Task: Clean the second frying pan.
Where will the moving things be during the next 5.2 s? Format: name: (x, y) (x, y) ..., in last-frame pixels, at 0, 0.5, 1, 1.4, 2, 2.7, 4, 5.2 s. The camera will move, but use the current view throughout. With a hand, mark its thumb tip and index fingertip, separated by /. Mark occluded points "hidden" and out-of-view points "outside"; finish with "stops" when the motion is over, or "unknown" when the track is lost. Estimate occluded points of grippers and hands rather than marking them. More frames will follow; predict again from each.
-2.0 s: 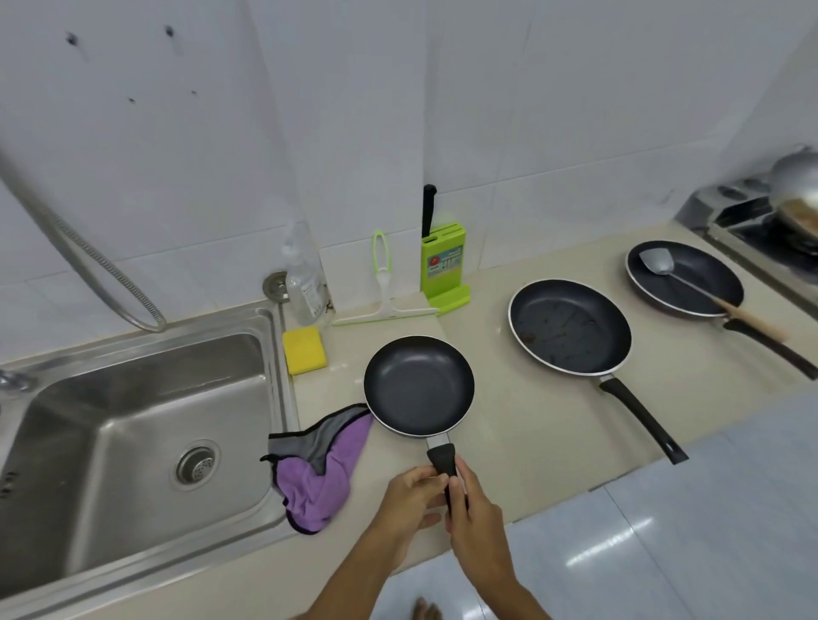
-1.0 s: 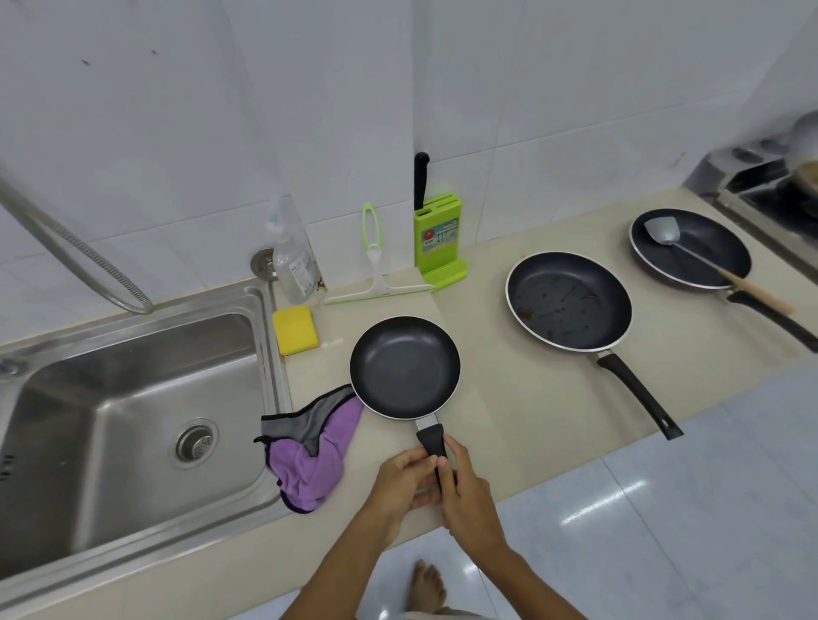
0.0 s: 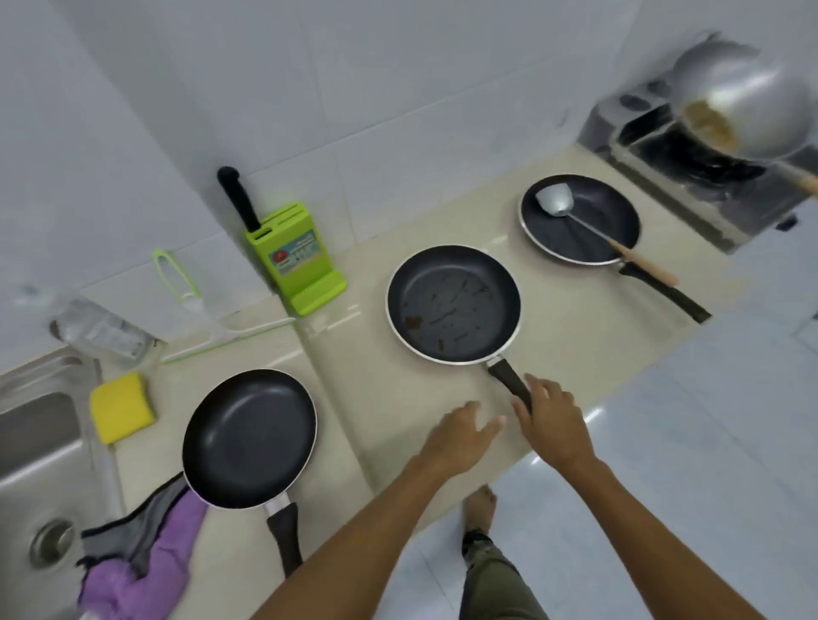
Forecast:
large black frying pan with purple underside: (454, 304) (456, 300) (418, 288) (214, 389) outside outside outside outside
left hand: (502, 415)/(479, 404) (504, 371)/(512, 384) (478, 390)/(489, 409) (270, 576)/(300, 589) outside outside outside outside
right hand: (516, 398)/(529, 382) (509, 375)/(508, 389) (484, 411)/(480, 419) (277, 617)/outside outside outside outside outside

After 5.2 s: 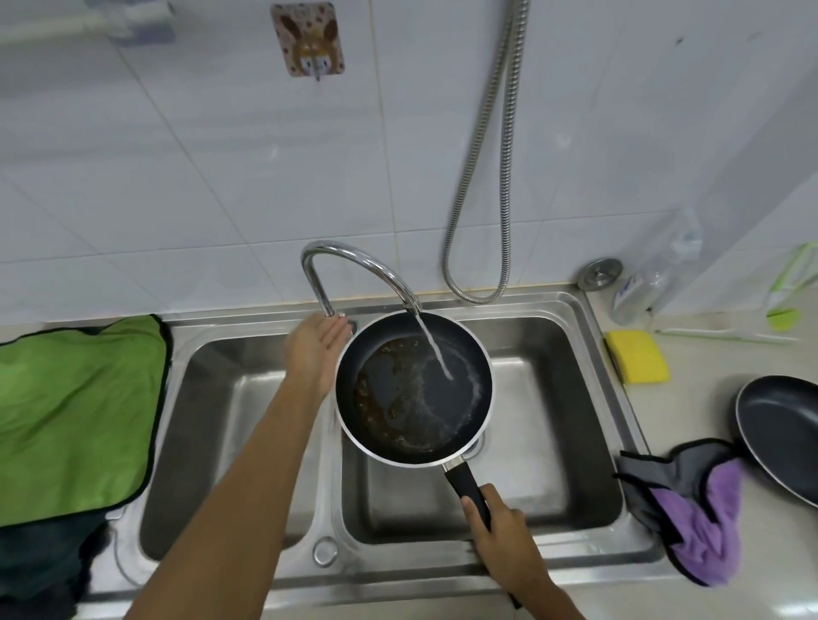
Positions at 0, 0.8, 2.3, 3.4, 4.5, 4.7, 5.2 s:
large black frying pan with purple underside: (414, 387) (422, 387) (491, 395) (474, 388) (457, 386) (461, 385) (464, 386)
yellow sponge: (636, 357) (636, 357) (596, 333) (460, 345) (472, 342) (460, 413) (469, 411)
left hand: (330, 320)/(334, 315) (487, 489)/(490, 507) (524, 524)/(483, 478) (452, 516)/(436, 460) (427, 509)/(416, 453) (425, 499)/(413, 446) (430, 505)/(416, 450)
right hand: (464, 500)/(474, 508) (479, 524)/(468, 505) (601, 355)/(599, 322) (479, 363)/(475, 349) (478, 358)/(477, 344) (473, 438)/(458, 417) (472, 437)/(456, 416)

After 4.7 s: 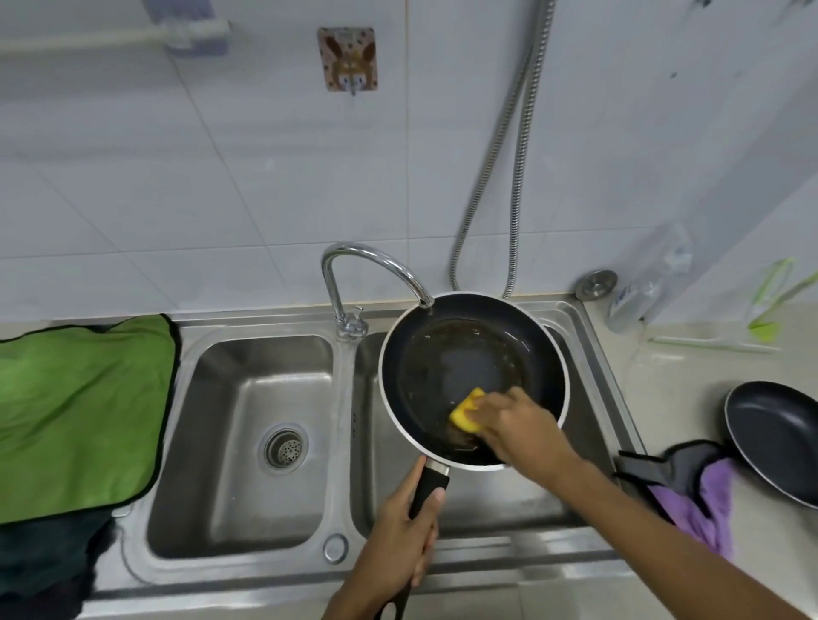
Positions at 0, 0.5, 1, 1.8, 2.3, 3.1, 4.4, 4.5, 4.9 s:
large black frying pan with purple underside: (474, 381) (477, 382) (476, 377) (502, 392) (483, 390) (455, 393) (469, 391) (474, 392) (499, 388)
yellow sponge: (469, 410) (478, 409) (481, 397) (443, 361) (434, 405) (529, 362) (633, 366) (631, 361) (638, 364)
left hand: (441, 490)/(429, 439) (445, 495)/(432, 443) (456, 501)/(436, 442) (472, 519)/(455, 460) (462, 512)/(445, 457) (444, 513)/(423, 461) (482, 523)/(456, 473) (494, 521)/(468, 473) (543, 515)/(504, 469)
right hand: (483, 435)/(468, 415) (481, 433)/(466, 413) (494, 419)/(483, 396) (455, 381)/(449, 361) (442, 415)/(434, 394) (550, 330)/(512, 329) (605, 382)/(620, 357) (605, 379)/(617, 353) (600, 421)/(609, 392)

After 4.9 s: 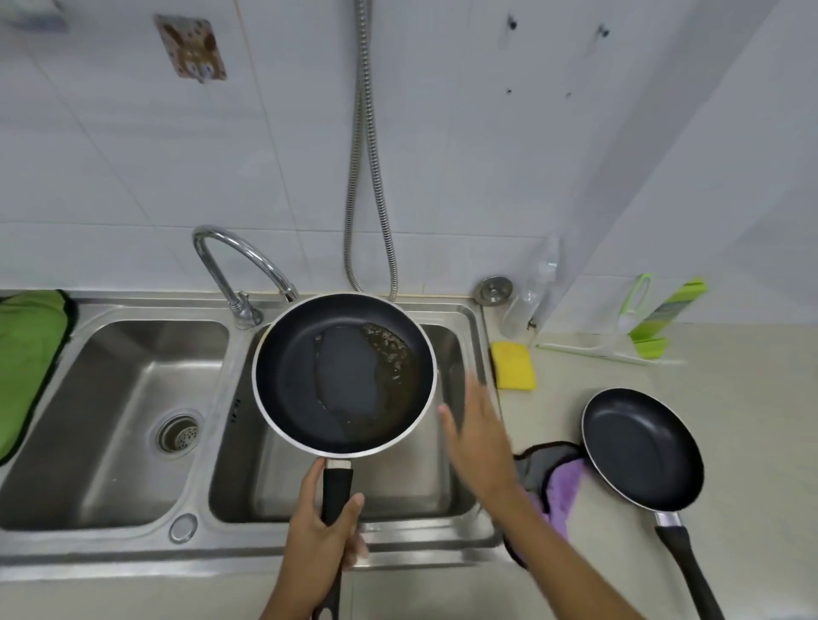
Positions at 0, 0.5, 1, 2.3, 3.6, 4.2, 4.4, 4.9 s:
large black frying pan with purple underside: (344, 375) (354, 385) (353, 391) (340, 352) (319, 342) (329, 351) (311, 375) (332, 358)
left hand: (363, 497)/(335, 452) (398, 470)/(383, 446) (311, 431)/(310, 433) (290, 429)/(294, 455) (370, 447)/(382, 453) (380, 446)/(391, 454) (379, 467)/(391, 476) (392, 449)/(403, 457)
right hand: (442, 413)/(460, 386) (394, 490)/(377, 526) (399, 533)/(408, 533) (379, 495)/(390, 497) (365, 493)/(355, 456) (374, 491)/(368, 458) (374, 513)/(366, 480) (391, 489)/(383, 459)

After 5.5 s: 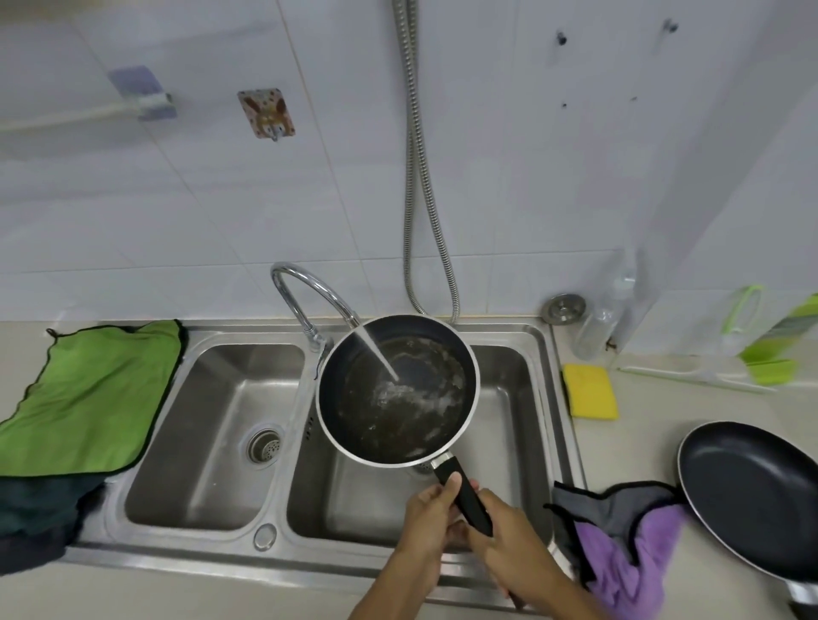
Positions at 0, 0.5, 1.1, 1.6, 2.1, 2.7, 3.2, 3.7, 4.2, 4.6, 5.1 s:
large black frying pan with purple underside: (397, 390) (407, 411) (434, 410) (435, 388) (444, 378) (442, 374) (435, 381) (427, 383) (427, 424) (421, 441) (428, 449)
purple and gray cloth: (619, 542) (619, 542) (619, 542) (619, 542) (619, 542) (619, 542) (619, 542) (619, 542) (619, 542) (607, 539) (511, 432)
left hand: (464, 483)/(474, 496) (475, 503)/(485, 516) (487, 498)/(506, 517) (501, 474)/(513, 492) (321, 397)/(335, 407) (304, 322)/(313, 319) (386, 425)/(390, 421) (498, 499)/(515, 525) (480, 534)/(483, 566) (443, 550)/(444, 587) (415, 568)/(407, 587)
right hand: (465, 527)/(455, 503) (474, 542)/(463, 518) (488, 558)/(479, 500) (510, 585)/(509, 513) (512, 553)/(511, 525) (499, 552)/(500, 517) (499, 554)/(499, 526) (494, 568)/(490, 532) (505, 596)/(509, 569) (584, 559)/(595, 531) (512, 429)/(509, 396)

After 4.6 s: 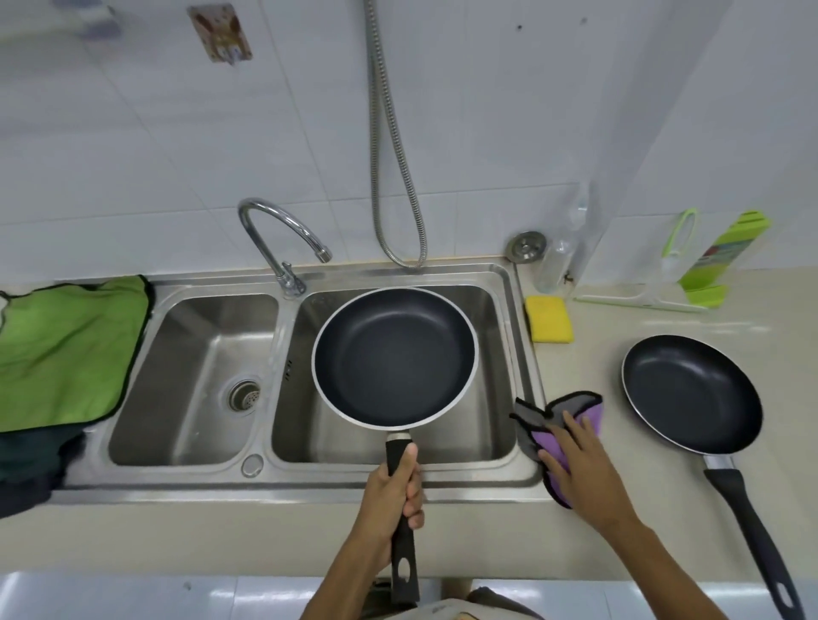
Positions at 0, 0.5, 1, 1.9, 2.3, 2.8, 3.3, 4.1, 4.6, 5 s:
large black frying pan with purple underside: (395, 358) (402, 366) (396, 343) (389, 340) (396, 343) (408, 345) (421, 365) (408, 357) (399, 340) (397, 360)
purple and gray cloth: (561, 437) (476, 343) (360, 364) (447, 334) (438, 299) (428, 285) (428, 312) (391, 314) (436, 313) (344, 355)
left hand: (418, 447)/(419, 478) (393, 464)/(387, 482) (356, 445)/(358, 447) (345, 435)/(340, 439) (348, 443)/(345, 443) (347, 455)/(351, 446) (355, 462)/(359, 451) (361, 450)/(363, 449) (354, 429)/(352, 441) (351, 447)/(353, 449)
right hand: (541, 455)/(552, 434) (477, 340)/(474, 312) (353, 389)/(348, 369) (428, 357)/(423, 325) (428, 323)/(439, 314) (416, 306)/(433, 279) (398, 320)/(413, 304) (371, 332)/(373, 315) (433, 320)/(441, 302) (338, 350)/(336, 326)

